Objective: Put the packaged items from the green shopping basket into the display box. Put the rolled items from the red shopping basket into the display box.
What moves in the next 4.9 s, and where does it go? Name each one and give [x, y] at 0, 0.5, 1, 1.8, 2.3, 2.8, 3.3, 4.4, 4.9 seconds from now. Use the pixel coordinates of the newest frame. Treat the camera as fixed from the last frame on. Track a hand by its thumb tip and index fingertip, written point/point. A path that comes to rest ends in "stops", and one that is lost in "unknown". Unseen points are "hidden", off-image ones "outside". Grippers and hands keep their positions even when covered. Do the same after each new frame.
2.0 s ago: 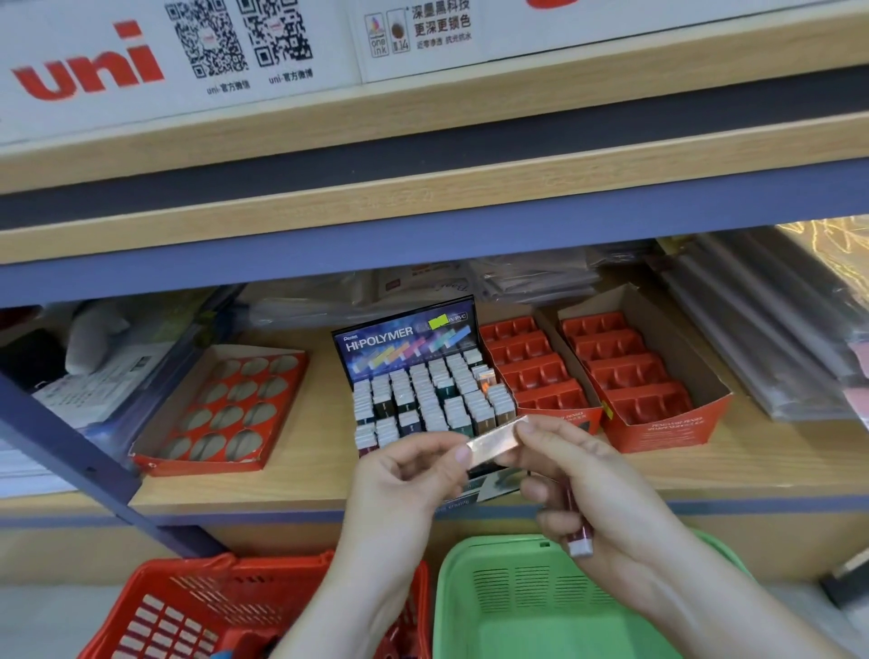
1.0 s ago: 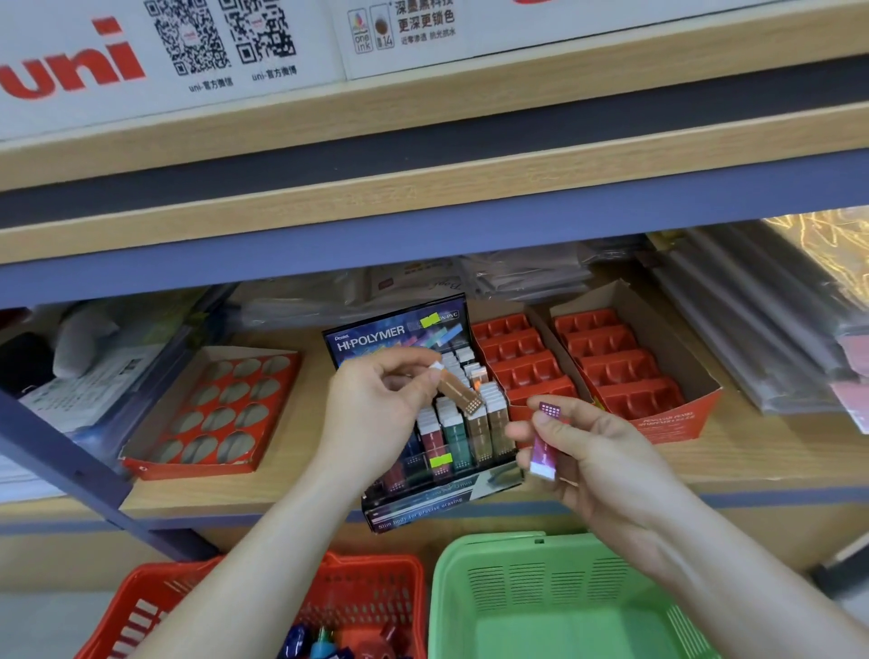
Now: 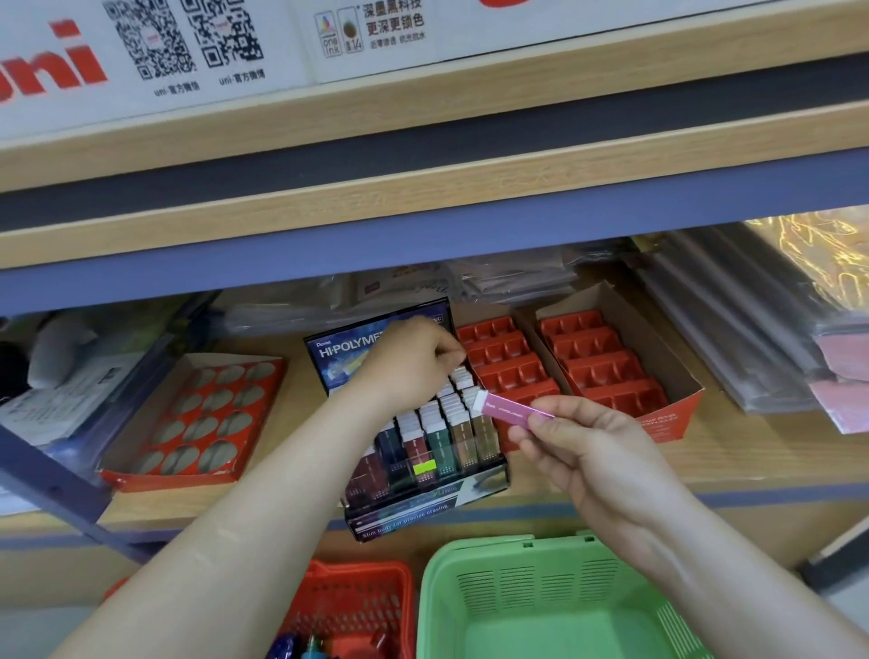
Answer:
magenta slim eraser pack: [513, 412] [375, 414] [336, 468] [329, 461] hidden hidden hidden hidden hidden
Hi-Polymer eraser display box: [414, 428] [414, 428] [383, 430] [384, 414] [372, 379] [364, 368] [332, 371] stops
red Faber-Castell slotted display box: [505, 364] [505, 364] [505, 364] [505, 364] [485, 353] [503, 377] [487, 384] [469, 413] [464, 404]
red Faber-Castell slotted display box: [611, 367] [611, 367] [611, 367] [611, 367] [611, 367] [611, 367] [633, 359] [604, 363] [607, 380]
left hand: [464, 352]/[463, 360] [349, 394]/[353, 393] [319, 441]/[321, 429] [351, 487]/[316, 410] [356, 451]/[356, 373] [410, 451]/[410, 368] [521, 502]/[505, 466] [405, 477]/[404, 473] [288, 556]/[315, 554]
right hand: [525, 424]/[524, 407] [488, 450]/[475, 421] [469, 465]/[465, 436] [453, 458]/[454, 432] [489, 426]/[486, 376] [461, 423]/[448, 415] [583, 411]/[588, 383] [625, 426]/[601, 403] [387, 578]/[372, 570]

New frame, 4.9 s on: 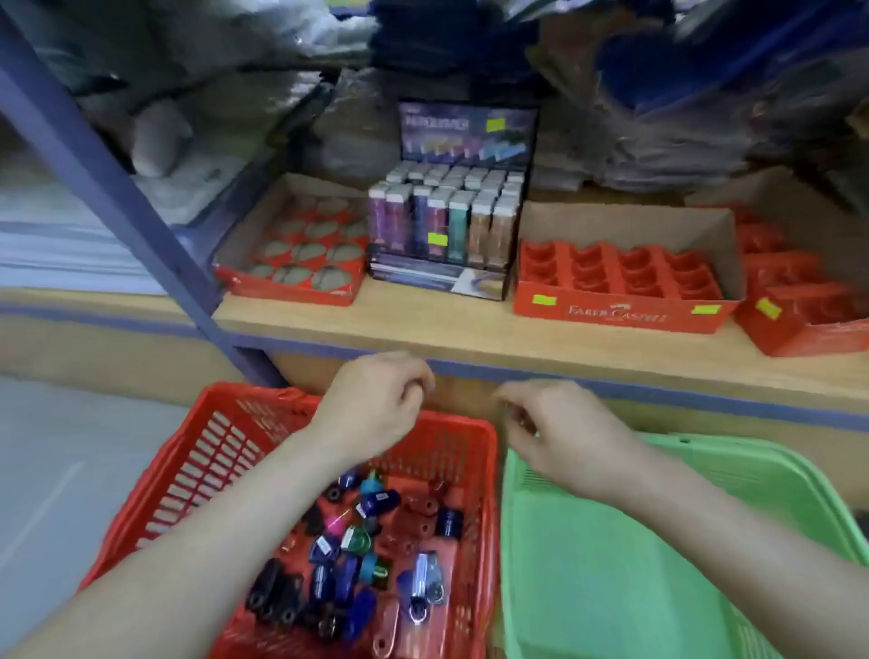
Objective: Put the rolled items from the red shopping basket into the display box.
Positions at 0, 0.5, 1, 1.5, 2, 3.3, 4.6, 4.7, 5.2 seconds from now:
green round sharpener with teal cap: [356, 541] [356, 541] [356, 541] [358, 500] [385, 468] [641, 339] [301, 249] [290, 250] [256, 256]
round sharpener with pink cap: hidden hidden hidden hidden hidden [657, 458] [455, 313] [430, 303] [340, 269]
black flat sharpener: hidden hidden hidden hidden hidden [709, 334] [477, 322] [414, 307] [339, 307]
dark red flat sharpener: hidden hidden hidden hidden hidden [785, 428] [533, 374] [469, 353] [409, 326]
left hand: [410, 383]/[430, 389] [368, 552]/[350, 494] [344, 567]/[341, 523] [379, 515]/[363, 496] [367, 526]/[342, 510] [715, 389]/[690, 314] [321, 268]/[307, 226] [307, 272]/[299, 231] [252, 269]/[243, 241]
right hand: [511, 422]/[492, 413] [399, 539]/[400, 490] [391, 581]/[391, 525] [336, 480]/[346, 497] [363, 487]/[380, 483] [718, 304]/[667, 340] [442, 299]/[434, 305] [382, 288]/[381, 294] [304, 295]/[314, 283]

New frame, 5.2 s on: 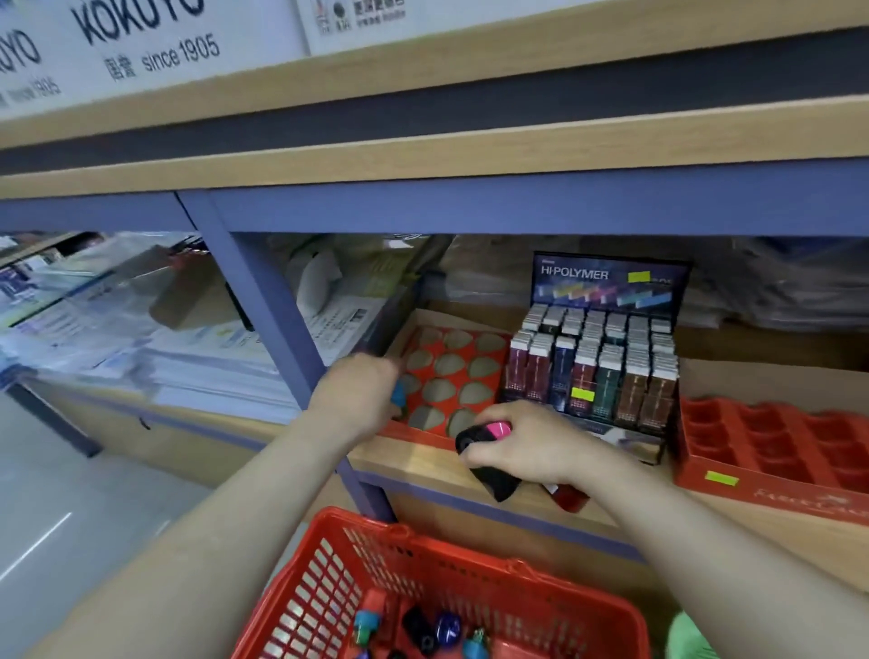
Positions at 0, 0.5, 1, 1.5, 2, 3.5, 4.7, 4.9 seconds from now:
green round sharpener with teal cap: [398, 394] [392, 423] [375, 422] stops
round sharpener with pink cap: [498, 431] [515, 427] [476, 434] [402, 380] [400, 386] [390, 392] stops
black flat sharpener: [487, 463] [499, 457] [521, 432] [492, 443] [496, 435] outside [770, 405] [773, 412]
dark red flat sharpener: [566, 495] [567, 500] [551, 515] [537, 512] [531, 503] [710, 398] hidden hidden
left hand: [394, 407]/[388, 378] [399, 416]/[393, 402] [495, 465]/[484, 408] [389, 382]/[399, 367] [402, 395]/[394, 385] [756, 405]/[730, 379] [800, 407]/[812, 366] [797, 410]/[798, 376]
right hand: [457, 452]/[458, 431] [465, 439]/[469, 436] [515, 397]/[475, 392] [476, 422]/[466, 426] [481, 410]/[476, 412] outside outside/[866, 459] outside

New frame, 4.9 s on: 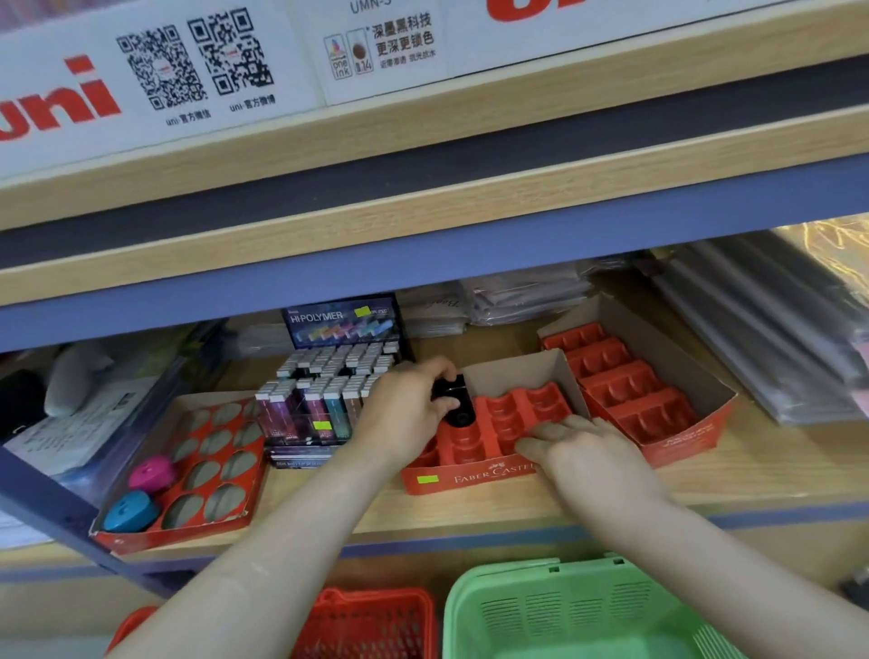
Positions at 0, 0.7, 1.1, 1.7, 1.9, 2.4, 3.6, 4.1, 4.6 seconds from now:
round sharpener with dark blue cap: outside outside outside outside outside outside [289, 648] [381, 577] [351, 512]
black flat sharpener: outside outside hidden hidden hidden hidden outside [424, 631] [400, 527]
dark red flat sharpener: hidden hidden outside outside outside outside outside [468, 616] [441, 530]
blue flat sharpener: hidden outside outside outside outside hidden outside outside [483, 574]
left hand: [456, 398]/[454, 371] [377, 463]/[402, 459] outside outside outside outside [281, 640]/[290, 621] [388, 559]/[392, 548] [360, 514]/[353, 483]
right hand: [565, 504]/[529, 477] [497, 497]/[469, 470] outside outside outside outside outside outside/[409, 618] [408, 562]/[397, 529]

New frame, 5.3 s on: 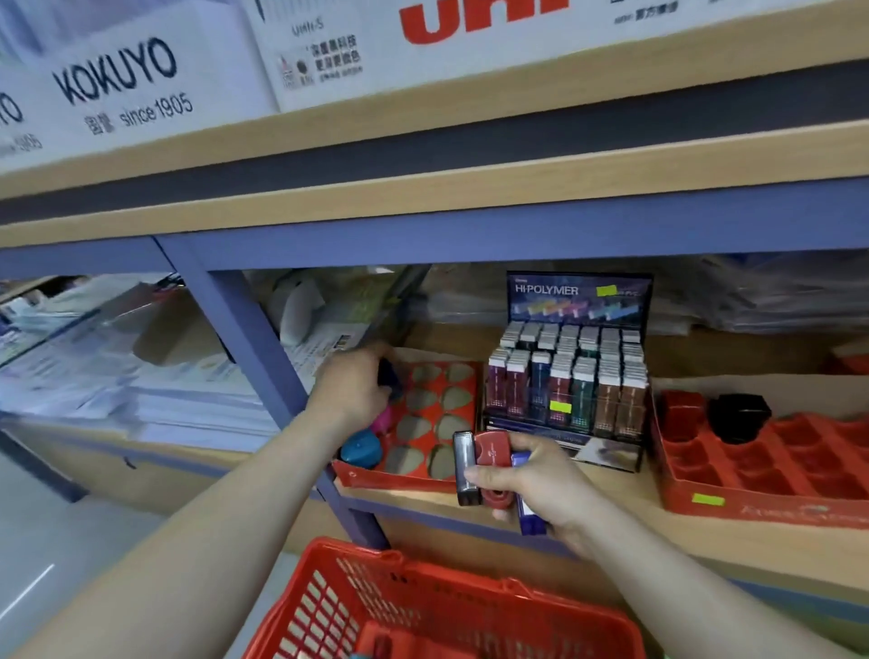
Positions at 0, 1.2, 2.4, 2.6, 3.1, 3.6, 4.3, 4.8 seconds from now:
black flat sharpener: [466, 467] [508, 464] [730, 441] [757, 446] [749, 446] stops
dark red flat sharpener: [494, 467] [590, 489] outside outside [727, 410] [700, 441] hidden hidden
blue flat sharpener: [527, 497] [642, 529] outside outside outside outside [805, 404] [805, 410]
left hand: [390, 383]/[391, 357] [510, 479]/[495, 432] [756, 430]/[764, 404] [804, 414]/[790, 406] [711, 404]/[745, 366] [695, 436]/[699, 402] [841, 394]/[827, 362] [842, 388]/[826, 367]
right hand: [460, 477]/[470, 453] [569, 493]/[555, 474] outside outside outside outside outside outside

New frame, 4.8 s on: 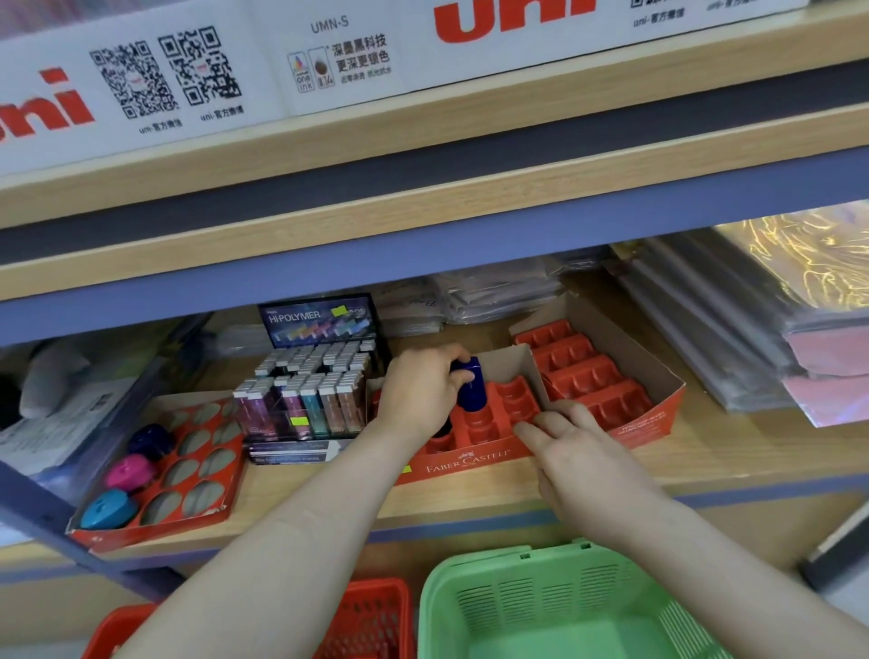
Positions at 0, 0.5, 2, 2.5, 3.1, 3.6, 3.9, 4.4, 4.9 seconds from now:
blue flat sharpener: hidden hidden outside outside [298, 629] [387, 575] [439, 524] [492, 486] [481, 414]
green round sharpener with teal cap: hidden hidden outside outside outside outside [476, 582] [520, 509] [560, 530]
round sharpener with dark blue cap: hidden hidden outside outside outside [351, 646] [406, 593] [447, 579] [490, 565]
black flat sharpener: hidden hidden hidden outside hidden hidden hidden [435, 507] [480, 496]
left hand: [471, 364]/[468, 349] [475, 366]/[471, 354] outside outside outside/[286, 647] outside/[372, 593] outside/[415, 548] [498, 501]/[477, 493] [497, 428]/[504, 423]
right hand: [544, 460]/[511, 417] [542, 455]/[512, 421] outside outside [271, 630]/[270, 652] [351, 602]/[351, 578] [414, 573]/[413, 525] [487, 530]/[455, 442] [506, 552]/[460, 489]

